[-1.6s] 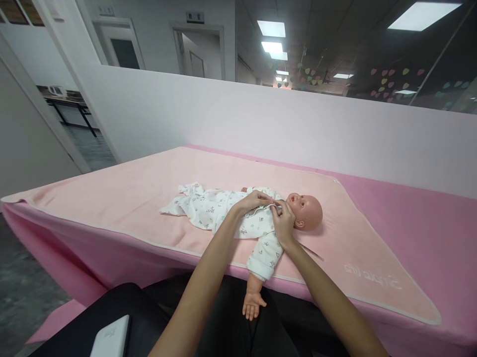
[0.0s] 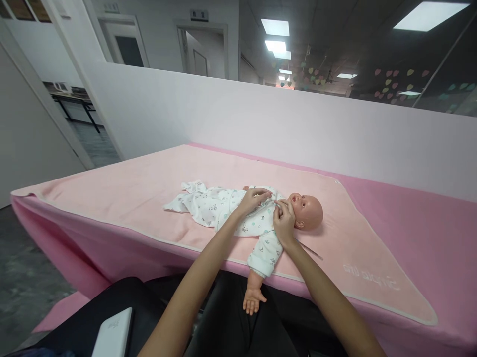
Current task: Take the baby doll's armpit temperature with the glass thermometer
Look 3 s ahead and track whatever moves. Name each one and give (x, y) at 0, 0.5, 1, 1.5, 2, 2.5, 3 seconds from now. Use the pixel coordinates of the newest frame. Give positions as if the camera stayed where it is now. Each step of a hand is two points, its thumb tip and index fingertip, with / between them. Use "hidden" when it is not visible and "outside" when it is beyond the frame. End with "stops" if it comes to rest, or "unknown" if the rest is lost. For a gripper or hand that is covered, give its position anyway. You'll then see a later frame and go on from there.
left hand: (271, 196)/(273, 197) (246, 205)/(254, 201) (255, 206)/(259, 203) (257, 209)/(261, 206) stops
right hand: (279, 208)/(272, 203) (265, 207)/(257, 205) (261, 210)/(259, 208) (262, 207)/(258, 205) stops

